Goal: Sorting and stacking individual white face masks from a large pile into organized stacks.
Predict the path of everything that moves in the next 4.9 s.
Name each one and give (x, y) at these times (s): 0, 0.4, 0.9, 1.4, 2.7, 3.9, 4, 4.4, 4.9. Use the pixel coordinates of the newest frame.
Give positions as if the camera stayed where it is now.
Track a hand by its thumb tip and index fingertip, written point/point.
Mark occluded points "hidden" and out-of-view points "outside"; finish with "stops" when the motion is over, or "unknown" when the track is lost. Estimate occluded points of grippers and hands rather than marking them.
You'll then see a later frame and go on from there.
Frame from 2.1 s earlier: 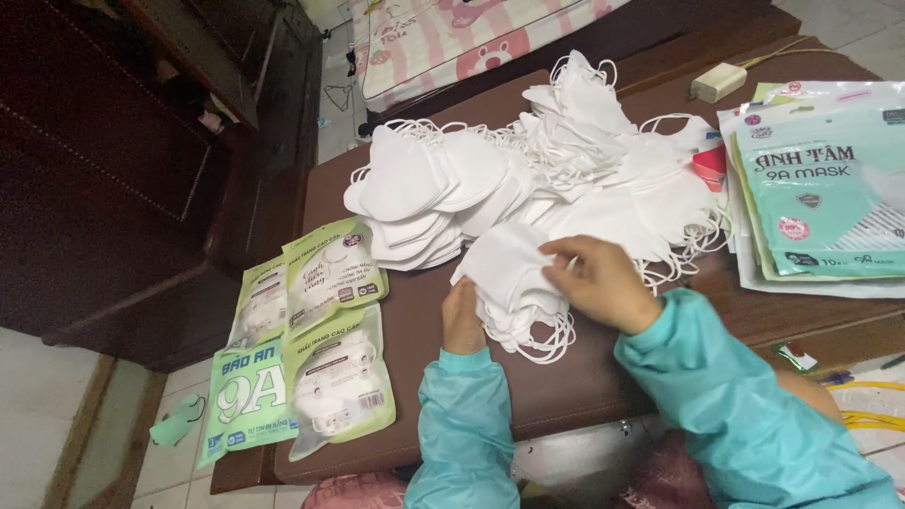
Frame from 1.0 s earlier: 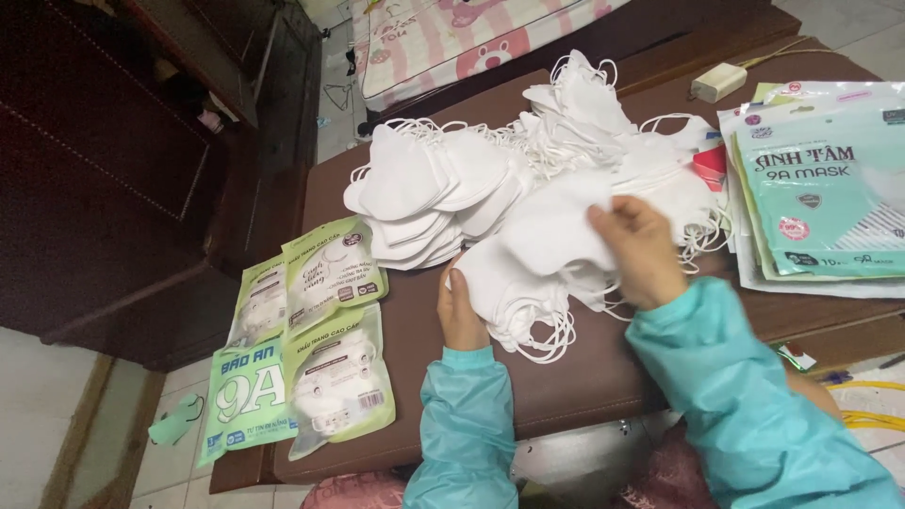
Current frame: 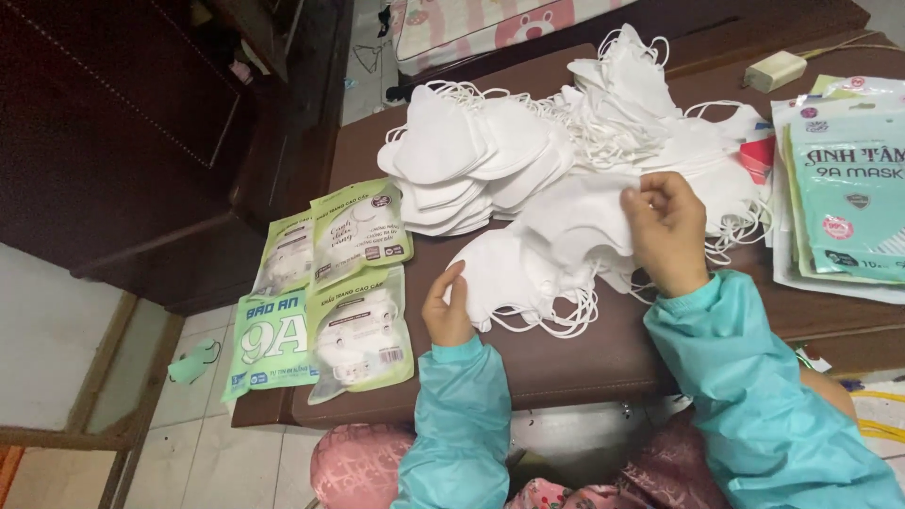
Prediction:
stack of white face masks: (492, 273) (505, 280) (483, 271) (492, 271) (475, 271) (471, 268) (472, 269) (476, 269) (481, 271)
left hand: (460, 278)/(457, 265) (479, 282)/(458, 260) (451, 280)/(447, 269) (473, 280)/(447, 262) (456, 281)/(442, 268) (448, 279)/(436, 270) (447, 280)/(437, 272) (454, 277)/(447, 272) (464, 278)/(449, 271)
right hand: (634, 193)/(640, 184) (556, 245)/(564, 223) (602, 210)/(614, 186) (535, 266)/(534, 239) (558, 245)/(565, 233) (558, 269)/(575, 222) (563, 263)/(576, 222) (591, 220)/(602, 199) (560, 251)/(570, 225)

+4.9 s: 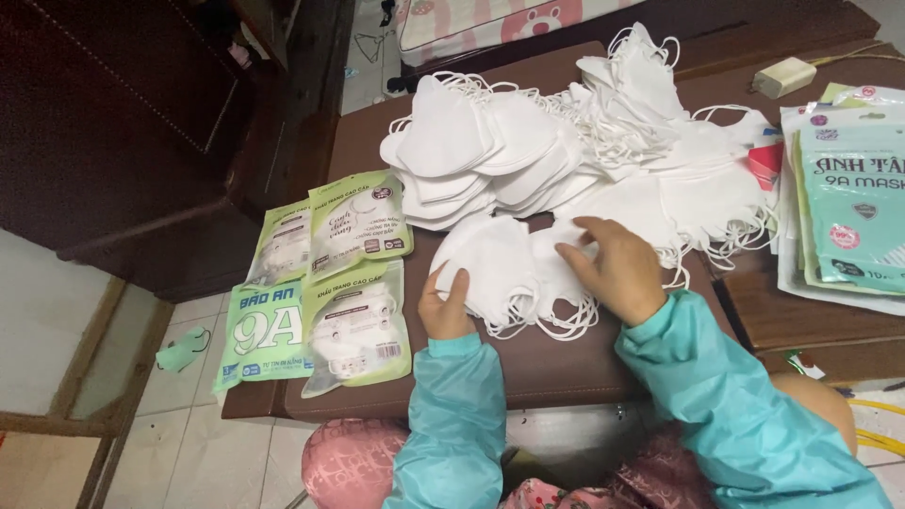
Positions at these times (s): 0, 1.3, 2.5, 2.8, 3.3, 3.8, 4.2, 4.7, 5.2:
stack of white face masks: (484, 264) (487, 272) (487, 275) (472, 272) (489, 272) (490, 274) (478, 279) (515, 319) (540, 303)
left hand: (466, 271)/(451, 263) (470, 275)/(462, 273) (463, 271)/(453, 268) (442, 273)/(448, 267) (458, 274)/(432, 256) (462, 277)/(445, 264) (450, 276)/(447, 262) (495, 302)/(495, 289) (535, 331)/(509, 276)
right hand: (565, 246)/(576, 221) (558, 245)/(556, 238) (550, 253)/(551, 234) (550, 281)/(567, 238) (619, 209)/(625, 204) (554, 266)/(570, 228) (570, 262)/(576, 229) (538, 303)/(531, 281) (557, 327)/(560, 260)

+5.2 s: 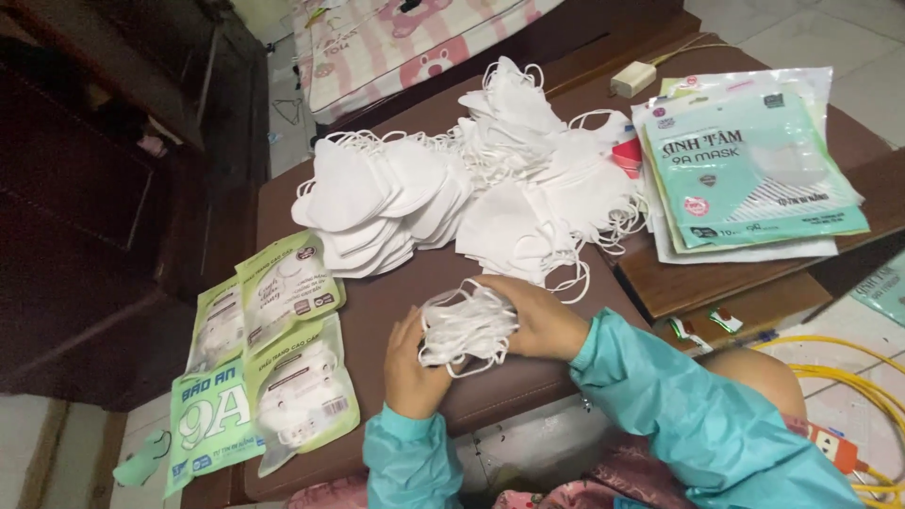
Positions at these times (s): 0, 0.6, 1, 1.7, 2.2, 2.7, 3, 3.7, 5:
stack of white face masks: (464, 325) (474, 319) (473, 318) (495, 329) (434, 319) (443, 321) (439, 326) (443, 328) (446, 322)
left hand: (467, 351)/(433, 306) (488, 352)/(446, 298) (481, 342)/(451, 325) (497, 344)/(479, 306) (423, 315)/(421, 291) (432, 320)/(427, 295) (417, 317)/(436, 295) (421, 319)/(448, 301) (418, 388)/(442, 371)
right hand: (480, 344)/(471, 282) (497, 347)/(478, 276) (495, 346)/(475, 279) (506, 343)/(490, 322) (499, 311)/(487, 278) (471, 331)/(459, 299) (470, 316)/(454, 279) (453, 342)/(447, 306) (447, 345)/(440, 282)

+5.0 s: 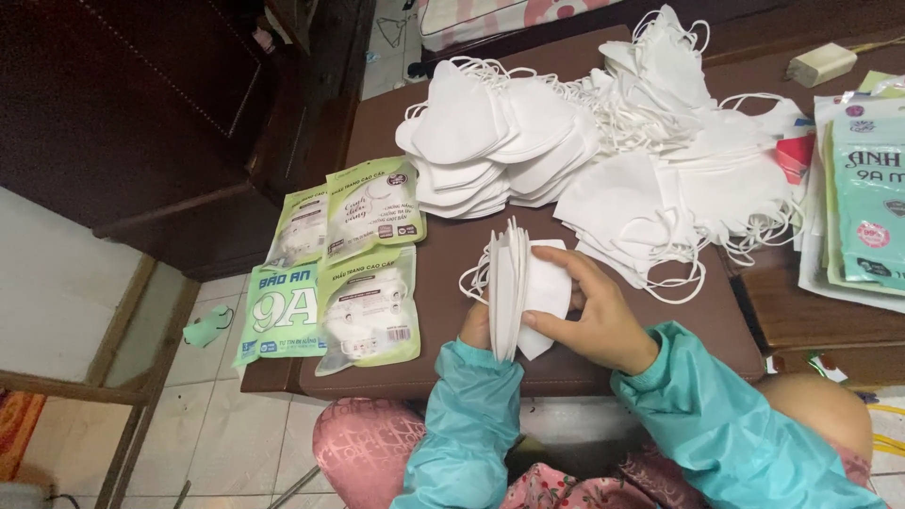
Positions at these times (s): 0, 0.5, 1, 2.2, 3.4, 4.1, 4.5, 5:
left hand: (474, 348)/(501, 338) (472, 350)/(498, 341) (491, 298)/(519, 289) (510, 268)/(538, 265) stops
right hand: (525, 318)/(533, 250) (529, 315)/(539, 240) (532, 303)/(541, 263) (560, 283)/(562, 232) (542, 294)/(546, 258) (555, 281)/(545, 256) (545, 290)/(546, 256) (554, 284)/(543, 259)

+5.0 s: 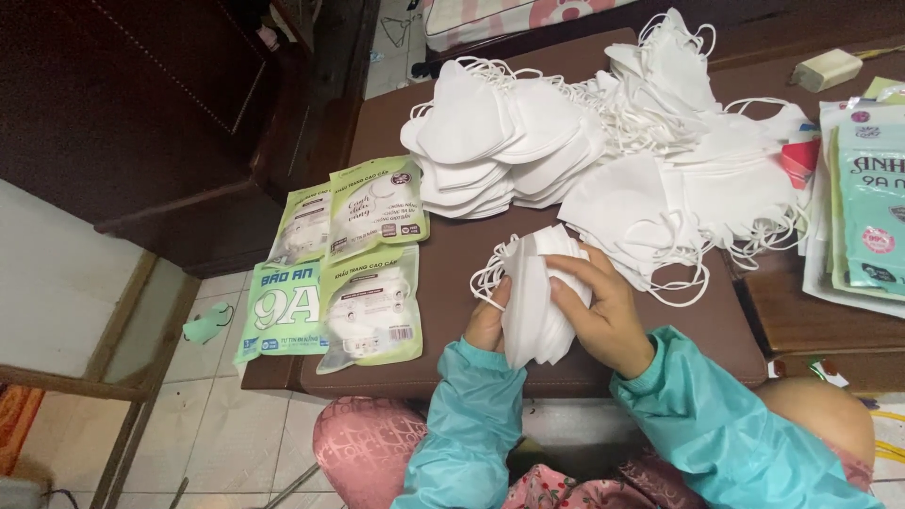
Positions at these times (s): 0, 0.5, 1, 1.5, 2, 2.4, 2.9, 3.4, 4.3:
stack of white face masks: (540, 294) (540, 294) (536, 291) (531, 278) (522, 274) (662, 239) outside outside outside
teal Anh Tam mask pouch: (874, 202) (874, 202) (874, 202) (874, 202) (874, 202) (874, 202) (874, 202) (903, 203) outside
left hand: (515, 271)/(538, 268) (510, 273)/(536, 266) (501, 269)/(524, 254) (532, 286)/(495, 254) (521, 295)/(472, 242) (567, 238)/(528, 199) (871, 272)/(836, 224) (902, 295)/(873, 208) (801, 247)/(833, 236)
right hand: (556, 283)/(544, 258) (555, 283)/(557, 237) (553, 280)/(549, 258) (561, 288)/(585, 214) (552, 285)/(553, 253) (666, 265)/(682, 230) outside outside outside

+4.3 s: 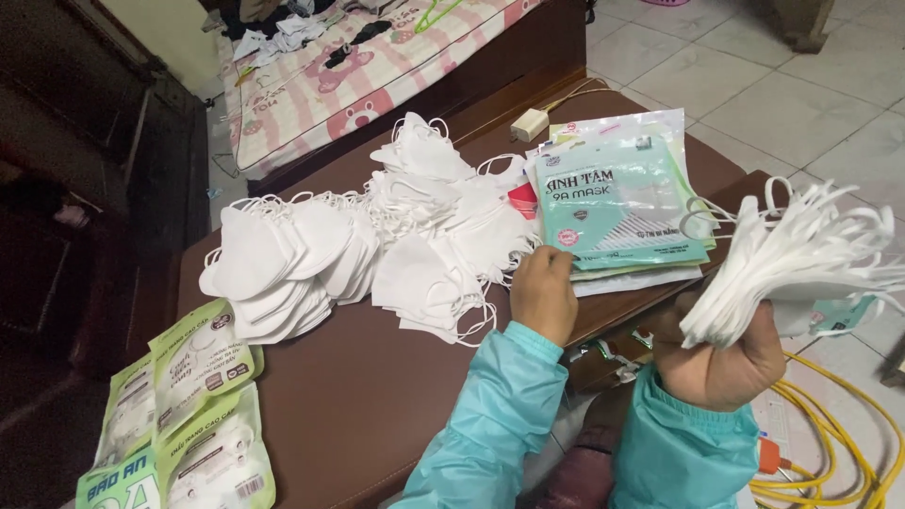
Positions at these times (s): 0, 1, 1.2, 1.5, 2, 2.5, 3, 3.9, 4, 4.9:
stack of white face masks: (778, 266) (520, 296) (494, 314) (485, 317) (425, 387) (450, 407) (437, 385) (447, 380) (451, 381) (389, 396)
teal Anh Tam mask pouch: (617, 202) (366, 402) (358, 407) (344, 408) (308, 421) (308, 421) (308, 421) (305, 419) (303, 420) (325, 397)
left hand: (556, 274)/(569, 259) (422, 398)/(409, 381) (459, 392)/(413, 372) (414, 389)/(412, 376) (414, 391)/(406, 375) (408, 394)/(407, 368) (394, 394)/(393, 368) (405, 399)/(395, 368) (403, 397)/(394, 369) (427, 407)/(421, 372)
right hand: (758, 307)/(741, 285) (526, 304)/(516, 254) (493, 314)/(493, 275) (479, 311)/(485, 284) (412, 382)/(411, 364) (451, 398)/(422, 375) (432, 379)/(430, 324) (450, 386)/(462, 324) (454, 389)/(477, 318) (468, 364)/(460, 369)

